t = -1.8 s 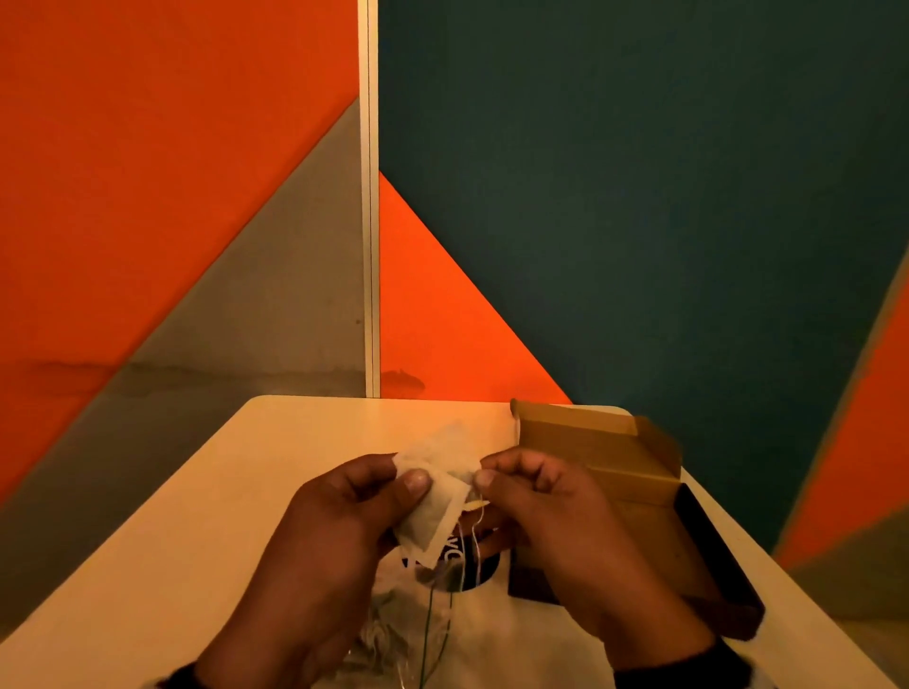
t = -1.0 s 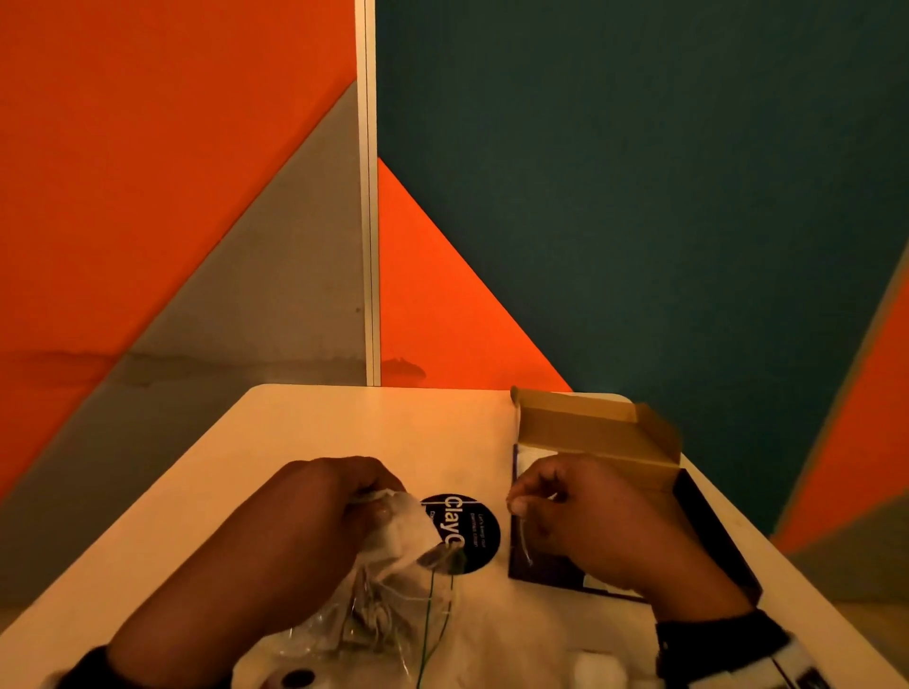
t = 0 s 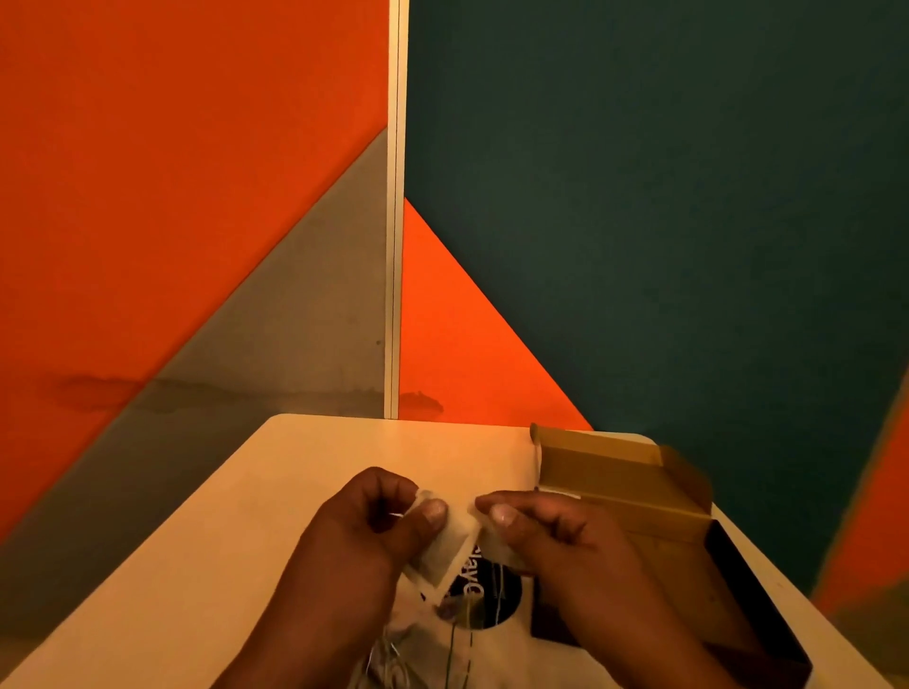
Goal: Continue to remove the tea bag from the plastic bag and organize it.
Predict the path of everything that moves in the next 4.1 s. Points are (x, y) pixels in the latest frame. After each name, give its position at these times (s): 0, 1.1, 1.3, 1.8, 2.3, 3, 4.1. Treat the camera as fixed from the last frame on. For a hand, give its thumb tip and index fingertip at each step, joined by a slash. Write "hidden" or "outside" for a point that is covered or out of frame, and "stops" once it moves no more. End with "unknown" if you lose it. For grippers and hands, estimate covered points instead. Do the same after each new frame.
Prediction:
white tea bag: (442, 544) (449, 595) (442, 588) (442, 597) (454, 583) (455, 557) (448, 554)
white tea bag: (500, 544) (478, 570) (474, 574) (483, 598) (492, 623) (504, 566) (492, 609)
left hand: (438, 505)/(429, 515) (468, 553)/(485, 541) (449, 545)/(468, 525) (463, 559)/(477, 538) (463, 545)/(483, 523) (440, 550)/(456, 511) (440, 528)/(449, 521)
right hand: (495, 513)/(471, 498) (453, 561)/(442, 569) (465, 563)/(467, 575) (453, 580)/(446, 583) (451, 575)/(454, 601) (500, 534)/(488, 543) (470, 574)/(455, 583)

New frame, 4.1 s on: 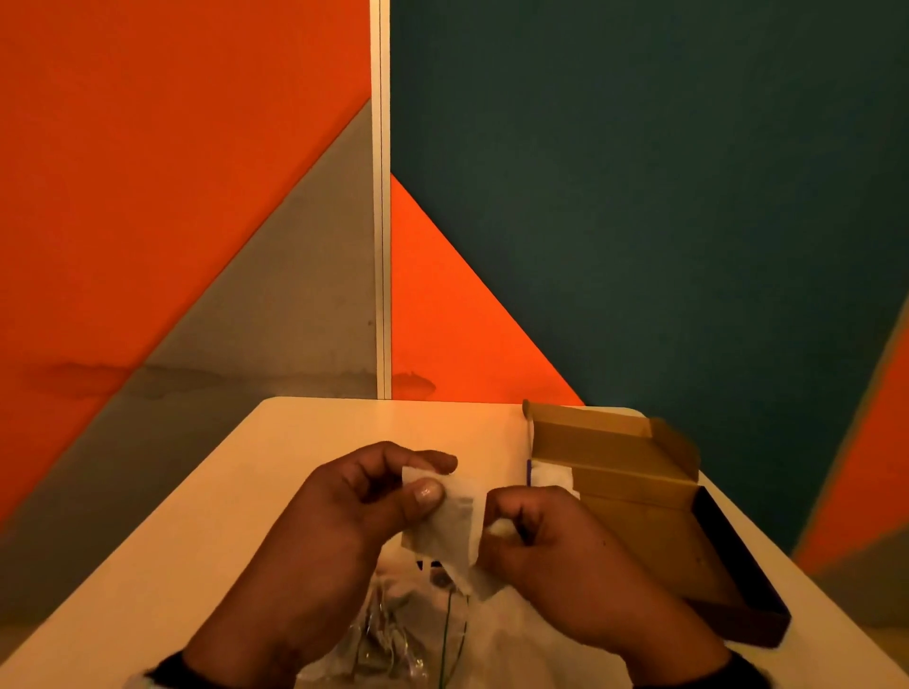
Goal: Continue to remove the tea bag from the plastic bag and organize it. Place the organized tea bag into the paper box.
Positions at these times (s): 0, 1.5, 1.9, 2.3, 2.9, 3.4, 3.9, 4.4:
clear plastic zip bag: (391, 629) (391, 629) (391, 629) (409, 615) (423, 603) (419, 629) (411, 631) (405, 631)
white tea bag: (442, 519) (442, 496) (559, 461) (557, 504) (556, 517) stops
white tea bag: (486, 571) (452, 496) (563, 457) (560, 500) (557, 514) stops
left hand: (433, 495)/(442, 489) (440, 474)/(436, 474) (436, 486)/(433, 478) unknown
right hand: (464, 540)/(450, 548) (442, 514)/(446, 469) (553, 480)/(548, 459) (563, 526)/(562, 509) (557, 529)/(568, 515) (585, 488)/(603, 482) (427, 666)/(423, 631) (420, 653)/(418, 625)

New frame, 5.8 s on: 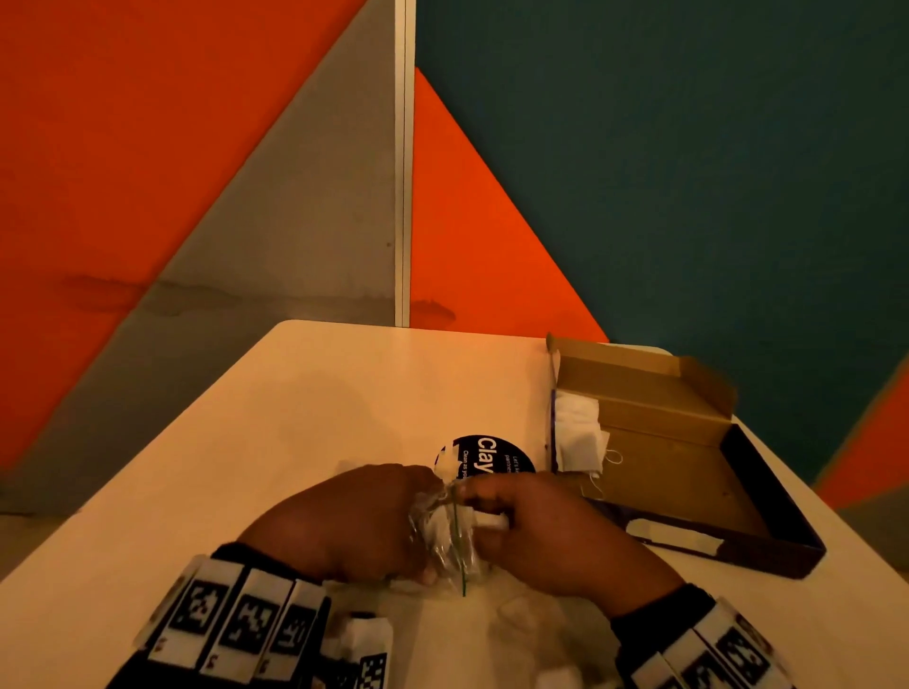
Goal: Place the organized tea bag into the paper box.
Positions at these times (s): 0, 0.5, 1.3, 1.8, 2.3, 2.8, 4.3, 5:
white tea bag: (466, 531) (467, 530) (483, 517) (486, 449) (460, 418) (471, 435) (444, 441) (463, 426)
white tea bag: hidden hidden (497, 521) (523, 445) (526, 401) (524, 421) (460, 442) (513, 418)
left hand: (437, 576)/(456, 512) (438, 582)/(452, 524) (432, 585)/(454, 503) (501, 456)/(491, 425) (454, 399)/(439, 399) (470, 415)/(474, 413) (442, 409)/(443, 406) (456, 400)/(457, 396)
right hand: (461, 536)/(438, 509) (455, 532)/(442, 524) (490, 484)/(487, 482) (507, 418)/(499, 415) (536, 405)/(543, 361) (532, 400)/(527, 372) (551, 424)/(541, 425) (509, 408)/(483, 377)

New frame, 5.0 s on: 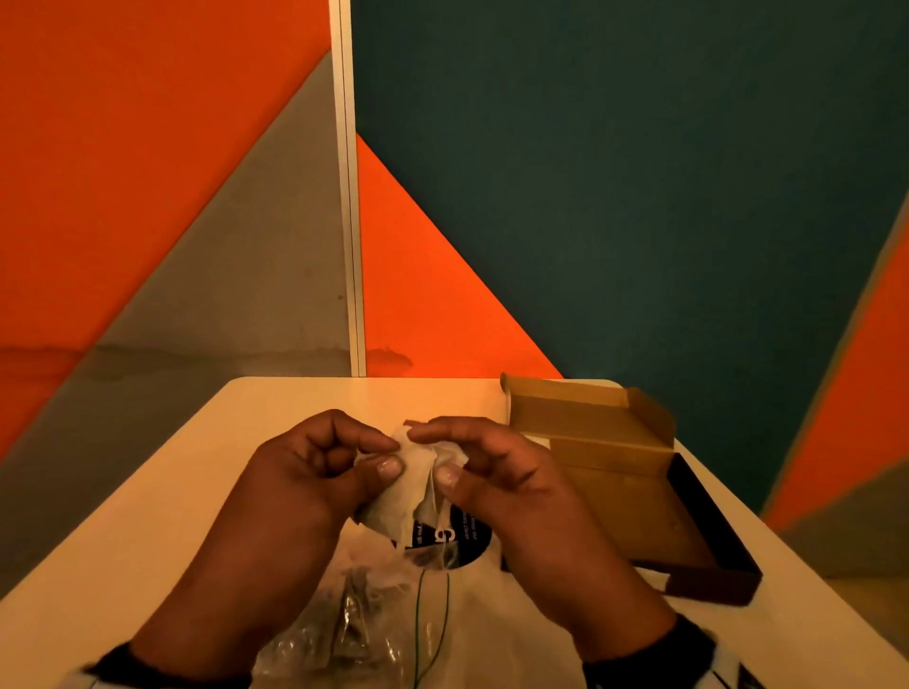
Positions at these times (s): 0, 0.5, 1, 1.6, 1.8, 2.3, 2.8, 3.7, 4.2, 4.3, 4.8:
clear plastic zip bag: (355, 618) (355, 618) (355, 618) (355, 618) (355, 618) (355, 618) (355, 618) (355, 618) (355, 618) (380, 625) (393, 614)
white tea bag: (398, 490) (408, 487) (407, 517) (371, 540) (345, 540) (346, 512) (422, 515) (412, 481) (473, 451) (518, 439) (527, 498)
white tea bag: (443, 480) (447, 476) (450, 523) (500, 527) (520, 534) (530, 535) (447, 432) (421, 476) (476, 446) (521, 436) (528, 493)
left hand: (391, 465)/(391, 460) (400, 460)/(405, 455) (418, 483)/(418, 451) (392, 505)/(398, 487) (357, 511)/(370, 500) (353, 496)/(351, 470) (419, 502)/(421, 491) (414, 454)/(391, 459) (422, 573)/(411, 443) (404, 635)/(422, 498) (386, 654)/(413, 540)
right hand: (442, 468)/(410, 443) (466, 455)/(426, 441) (430, 494)/(412, 485) (488, 482)/(480, 492) (502, 491)/(496, 500) (508, 494)/(500, 503) (460, 439)/(438, 406) (425, 472)/(433, 397) (482, 464)/(492, 413) (524, 450)/(537, 408) (543, 508)/(549, 488)

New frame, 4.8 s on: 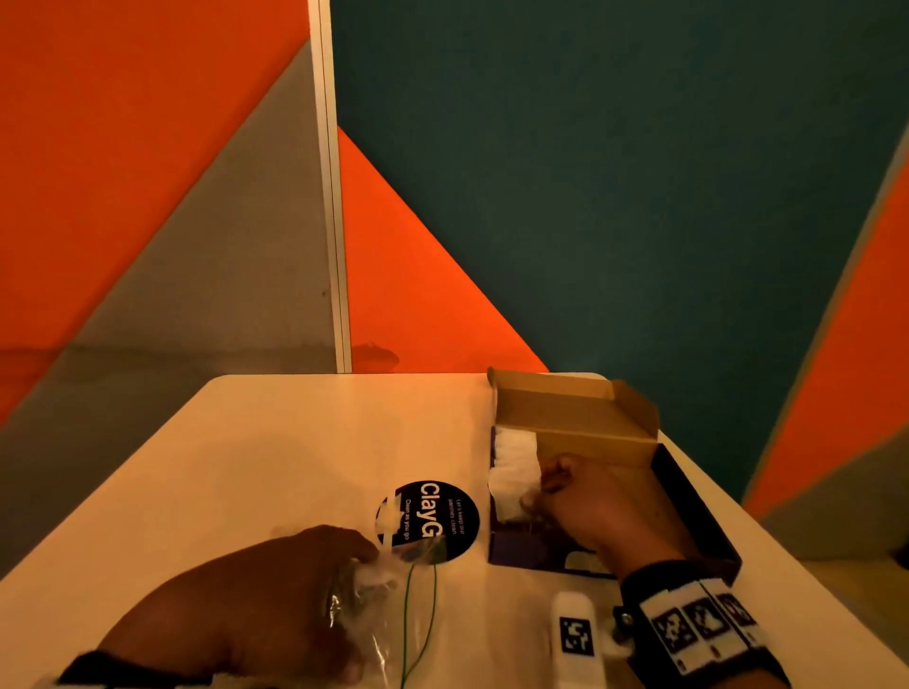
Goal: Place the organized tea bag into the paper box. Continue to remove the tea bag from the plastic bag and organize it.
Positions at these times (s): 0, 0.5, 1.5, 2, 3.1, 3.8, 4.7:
clear plastic zip bag: (376, 611) (372, 611) (362, 588) (357, 602) (359, 601) (360, 598) (352, 585)
white tea bag: hidden hidden hidden hidden hidden (404, 558) (433, 526)
left hand: (371, 651)/(399, 536) (364, 653)/(403, 558) (350, 622)/(371, 553) (341, 611)/(368, 565) (341, 613)/(367, 560) (340, 604)/(367, 561) (341, 588)/(365, 524)
right hand: (529, 501)/(535, 481) (531, 499)/(543, 472) (417, 558)/(398, 537) (395, 598)/(375, 573) (401, 610)/(383, 579) (412, 594)/(402, 599) (447, 506)/(443, 509)

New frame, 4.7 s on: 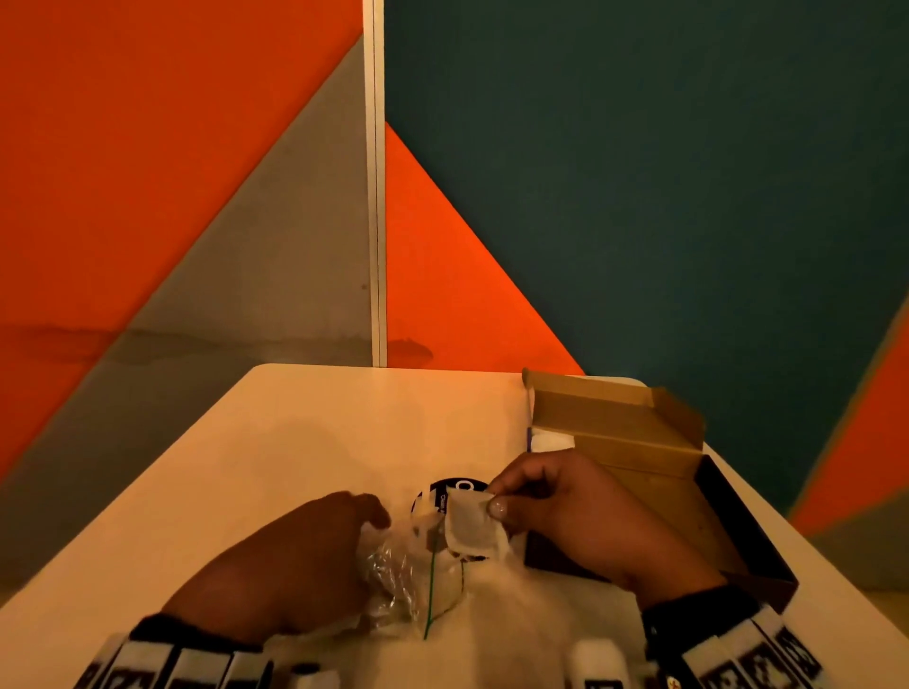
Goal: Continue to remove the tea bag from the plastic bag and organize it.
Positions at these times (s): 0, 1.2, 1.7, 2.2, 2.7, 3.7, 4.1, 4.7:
clear plastic zip bag: (401, 575) (383, 587) stops
white tea bag: (474, 523) (461, 514) (450, 517) (406, 488) (422, 477) (427, 448) (431, 448) (428, 469)
white tea bag: (480, 527) (474, 503) (456, 520) (411, 491) (429, 473) (437, 440) (440, 438) (517, 424)
left hand: (381, 577)/(405, 516) (460, 468)/(471, 492) (468, 493)/(448, 486) (397, 453)/(401, 458) (410, 442)/(414, 451) (411, 429)/(423, 425) (418, 428)/(428, 426) (416, 439)/(435, 425)
right hand: (489, 504)/(485, 507) (493, 473)/(486, 479) (457, 499)/(460, 461) (514, 481)/(499, 461) (500, 443)/(493, 411) (477, 464)/(479, 448) (495, 441)/(498, 425) (510, 415)/(493, 391)

